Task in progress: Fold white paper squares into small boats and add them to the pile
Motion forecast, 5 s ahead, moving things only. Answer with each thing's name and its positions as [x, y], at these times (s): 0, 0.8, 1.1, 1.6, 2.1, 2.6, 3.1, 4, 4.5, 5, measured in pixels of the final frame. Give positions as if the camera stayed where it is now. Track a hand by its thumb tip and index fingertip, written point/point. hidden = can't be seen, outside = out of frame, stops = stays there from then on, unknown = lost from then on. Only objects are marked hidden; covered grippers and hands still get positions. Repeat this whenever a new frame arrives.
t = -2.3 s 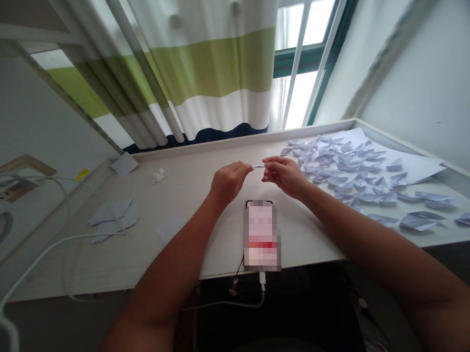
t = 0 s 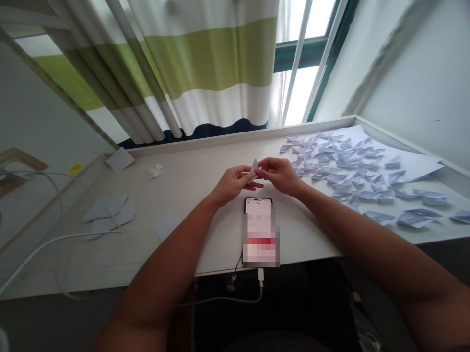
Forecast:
left hand: [261, 171]/[261, 174] [255, 175]/[252, 172] [257, 174]/[251, 172] [253, 173]/[251, 173] [246, 168]/[246, 167] [254, 163]/[250, 162] [256, 166]/[251, 165] [256, 166]/[252, 169] [253, 164]/[249, 164] [254, 170]/[255, 172]
right hand: [251, 171]/[255, 171] [255, 168]/[260, 171] [257, 166]/[265, 169] [255, 165]/[261, 162] [258, 162]/[260, 162] [259, 163]/[262, 161] [255, 166]/[258, 167] [259, 163]/[261, 162] [256, 165]/[258, 164] [261, 160]/[260, 160]

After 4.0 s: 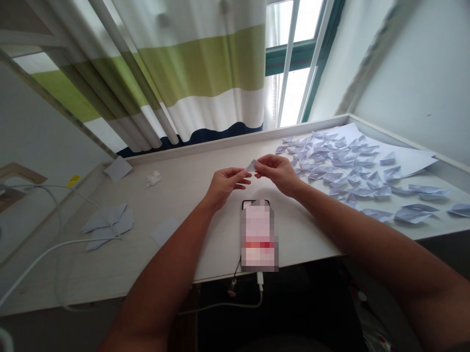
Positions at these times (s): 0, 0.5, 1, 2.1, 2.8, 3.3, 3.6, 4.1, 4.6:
small folded white paper boat: [251, 166] [249, 167] [253, 168] [250, 168] [250, 170] [247, 175] stops
right hand: [254, 166]/[256, 165] [251, 169]/[253, 167] [255, 163]/[255, 163] [252, 159]/[254, 170] [253, 162]/[253, 171] [246, 168]/[250, 177] [248, 170]/[246, 171] [247, 172]/[245, 173] [247, 172]/[249, 174]

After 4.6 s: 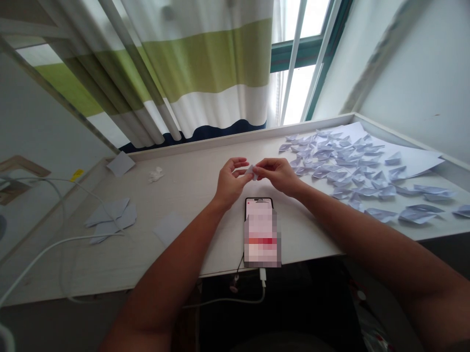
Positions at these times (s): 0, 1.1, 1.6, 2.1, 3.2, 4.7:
left hand: [258, 174]/[248, 163] [250, 165]/[252, 169] [257, 169]/[255, 163] [255, 164]/[251, 168] [255, 163]/[250, 167] [256, 173]/[256, 171]

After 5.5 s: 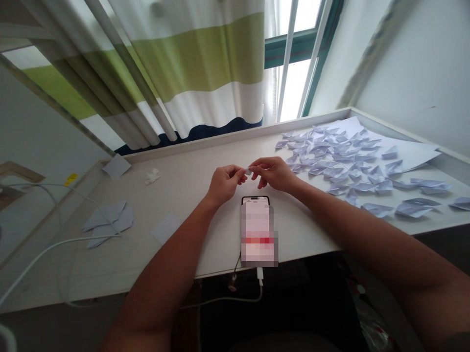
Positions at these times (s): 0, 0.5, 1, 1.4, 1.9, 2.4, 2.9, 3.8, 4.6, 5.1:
left hand: [247, 170]/[248, 175] [255, 170]/[253, 171] [254, 170]/[252, 168] [246, 165]/[244, 165] [251, 163]/[245, 162] [251, 162]/[245, 168] [251, 167]/[247, 167] [252, 169]/[251, 169] [253, 171]/[249, 165] [252, 166]/[251, 171]
right hand: [246, 167]/[248, 172] [246, 167]/[248, 165] [246, 169]/[242, 166] [245, 169]/[242, 171] [244, 165]/[246, 167] [245, 166]/[247, 171] [253, 153]/[254, 159] [247, 173]/[249, 174] stops

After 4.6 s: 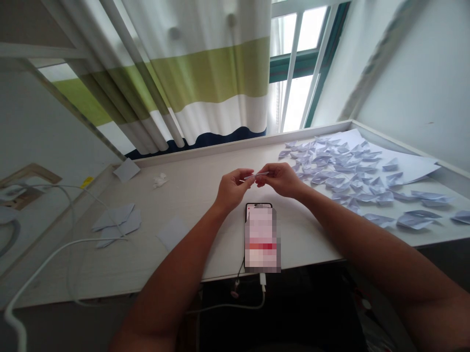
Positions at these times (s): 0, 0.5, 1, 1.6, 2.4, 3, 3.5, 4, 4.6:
small folded white paper boat: [258, 176] [256, 176] [260, 174] [258, 178] [342, 153] [371, 136] hidden hidden hidden
white paper square: [173, 234] [173, 234] [173, 234] [173, 234] [173, 234] hidden hidden hidden [164, 250]
left hand: [258, 179]/[254, 173] [257, 174]/[255, 179] [261, 176]/[260, 176] [263, 177]/[259, 178] [333, 158]/[334, 161] [362, 139]/[361, 140] [341, 132]/[342, 134] [231, 165]/[231, 167] [163, 256]/[165, 240]
right hand: [252, 180]/[256, 179] [252, 178]/[255, 179] [259, 167]/[256, 167] [253, 179]/[251, 174] [341, 160]/[339, 155] [374, 138]/[373, 139] [360, 139]/[358, 138] [244, 173]/[243, 173] [172, 262]/[167, 249]

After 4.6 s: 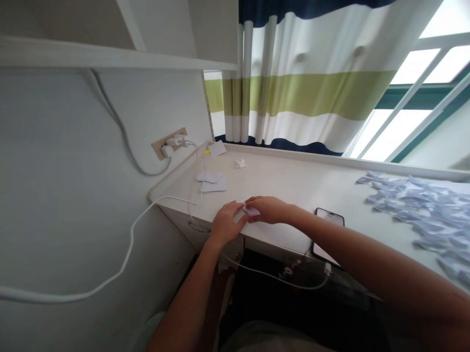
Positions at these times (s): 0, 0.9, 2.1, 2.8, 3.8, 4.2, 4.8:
white paper square: [245, 211] [306, 182] [336, 172] [337, 185] stops
left hand: [245, 214]/[246, 205] [300, 181]/[288, 185] [325, 173]/[314, 174] [337, 178]/[320, 178] [336, 187]/[332, 180] [339, 183]/[330, 185] [335, 188]/[327, 189]
right hand: [249, 222]/[245, 212] [314, 177]/[317, 181] [358, 166]/[353, 171] [338, 182]/[336, 189] [336, 187]/[335, 188] [341, 185]/[335, 188] [342, 184]/[333, 191]

